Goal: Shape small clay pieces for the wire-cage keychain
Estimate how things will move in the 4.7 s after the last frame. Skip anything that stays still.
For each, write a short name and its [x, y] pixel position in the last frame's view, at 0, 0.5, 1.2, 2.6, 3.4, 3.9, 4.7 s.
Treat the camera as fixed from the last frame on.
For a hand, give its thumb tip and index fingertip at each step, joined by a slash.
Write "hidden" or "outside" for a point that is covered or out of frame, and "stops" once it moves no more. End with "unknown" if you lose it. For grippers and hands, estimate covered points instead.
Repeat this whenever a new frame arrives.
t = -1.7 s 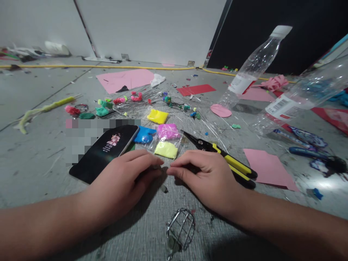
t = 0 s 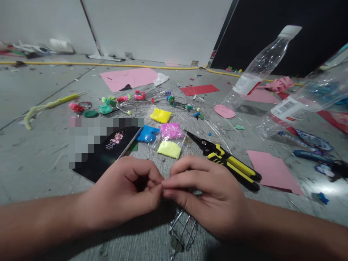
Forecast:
small gray-green clay rosebud: hidden hidden hidden [167, 183] [168, 178] [163, 171] [161, 170]
tiny gray-green clay petal: hidden [182, 166] [179, 158] [188, 156] [179, 164] [173, 169] [164, 160]
left hand: [162, 186]/[155, 200] [163, 182]/[160, 197] [164, 192]/[174, 195] [164, 180]/[178, 183] [160, 177]/[175, 180] [159, 173]/[165, 173] [163, 178]/[164, 172]
right hand: [164, 192]/[160, 194] [172, 173]/[169, 168] [178, 159]/[173, 160] [186, 174]/[183, 158] [171, 185]/[176, 174] [180, 183]/[167, 171] [171, 200]/[165, 160]

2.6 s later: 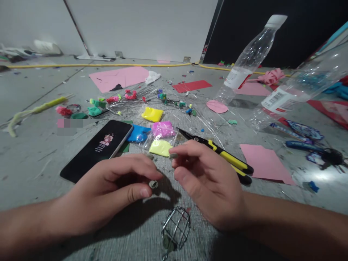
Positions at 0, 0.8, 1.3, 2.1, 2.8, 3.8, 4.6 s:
small gray-green clay rosebud: [154, 185] [155, 180] [151, 173] [148, 171] [147, 170] [147, 164] [152, 182]
tiny gray-green clay petal: [173, 156] [164, 165] [159, 170] [150, 161] [149, 163] hidden hidden
left hand: [152, 182]/[164, 184] [148, 178]/[161, 181] [147, 174]/[151, 174] [151, 179]/[150, 173] [152, 178]/[150, 174] [149, 170]/[156, 163] [152, 182]/[157, 183]
right hand: [172, 174]/[168, 158] [157, 186]/[160, 175] [166, 184]/[151, 173] [158, 202]/[149, 161] [153, 204]/[149, 161] [150, 208]/[144, 159] [167, 182]/[157, 163]

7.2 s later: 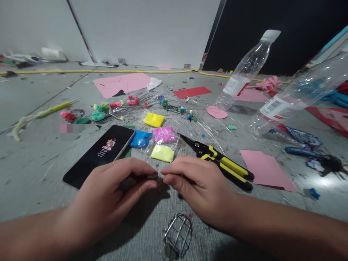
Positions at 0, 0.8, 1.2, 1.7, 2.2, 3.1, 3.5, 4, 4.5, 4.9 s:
gray-green clay lump: [155, 177] [155, 177] [153, 175] [152, 172] hidden hidden [151, 178] [140, 171] [134, 164] [134, 164]
left hand: [151, 177]/[156, 178] [152, 178]/[160, 172] [152, 187]/[173, 188] [150, 175]/[164, 170] [151, 169]/[158, 173] [151, 168]/[152, 181] [157, 179]/[153, 182] [148, 171]/[151, 176] [157, 192]/[163, 203] [164, 209]/[154, 211]
right hand: [161, 180]/[157, 182] [172, 168]/[175, 182] [163, 179]/[159, 182] [171, 170]/[160, 170] [159, 186]/[172, 191] [175, 161]/[161, 156] [169, 164]/[164, 172] [171, 162]/[162, 165] [159, 209]/[151, 204] [162, 207]/[149, 207]

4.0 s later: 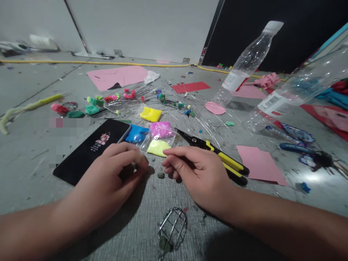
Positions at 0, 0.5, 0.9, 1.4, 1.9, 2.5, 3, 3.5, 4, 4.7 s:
small gray-green clay rosebud: [161, 175] [161, 175] [161, 175] [161, 175] [161, 175] [162, 174] [163, 173] [161, 173] [159, 180] [157, 189]
gray-green clay lump: [134, 166] [128, 158] stops
tiny gray-green clay petal: hidden hidden hidden [147, 205] [168, 165] hidden hidden [173, 189] [168, 186] [165, 195]
left hand: [143, 166]/[146, 171] [152, 187]/[158, 198] [158, 204]/[148, 206] [153, 205]/[136, 216] [155, 196]/[145, 203] [154, 184]/[156, 187] [158, 172]/[166, 174] [163, 180]/[173, 168] [162, 194]/[165, 175] [161, 202]/[162, 188]
right hand: [166, 157]/[158, 160] [152, 204]/[144, 199] [156, 202]/[142, 201] [144, 208]/[144, 210] [160, 168]/[160, 171] [159, 167]/[160, 163] [177, 142]/[174, 162] [167, 197]/[175, 203] [168, 191]/[176, 199] [162, 200]/[174, 210]

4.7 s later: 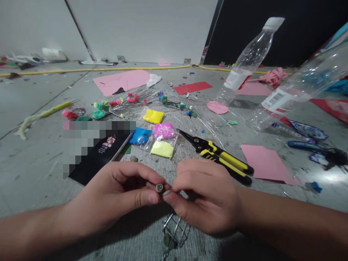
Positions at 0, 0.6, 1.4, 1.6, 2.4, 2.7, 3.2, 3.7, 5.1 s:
small gray-green clay rosebud: [159, 188] [154, 177] [159, 178] [158, 178] [159, 179] [159, 180] [159, 183] [159, 182] hidden
tiny gray-green clay petal: [167, 193] [166, 184] [165, 177] [165, 177] [164, 177] hidden hidden hidden hidden
left hand: [164, 200]/[164, 187] [159, 185]/[161, 174] [161, 180]/[167, 168] [161, 181]/[167, 170] [156, 180]/[163, 179] [157, 180]/[168, 177] [160, 184]/[170, 180] [162, 182]/[173, 178] [145, 188]/[170, 187]
right hand: [164, 198]/[176, 207] [157, 190]/[173, 210] [156, 183]/[170, 209] [156, 183]/[171, 209] [156, 179]/[165, 209] [156, 184]/[165, 210] [155, 187]/[164, 214] [156, 191]/[164, 216] [170, 170]/[183, 190]

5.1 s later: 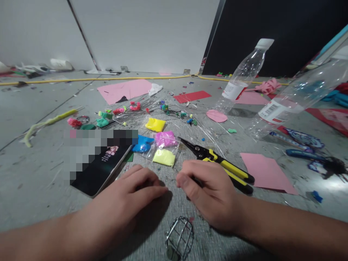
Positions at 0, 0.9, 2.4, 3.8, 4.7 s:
gray-green clay lump: hidden hidden [164, 188] [155, 184] [157, 184]
left hand: [149, 197]/[173, 196] [128, 177]/[143, 170] [160, 199]/[168, 190] [157, 187]/[163, 187] [158, 189]/[159, 184]
right hand: [175, 179]/[187, 199] [174, 171]/[192, 191] [169, 193]/[171, 192] [177, 179]/[160, 174] [168, 182]/[164, 186]

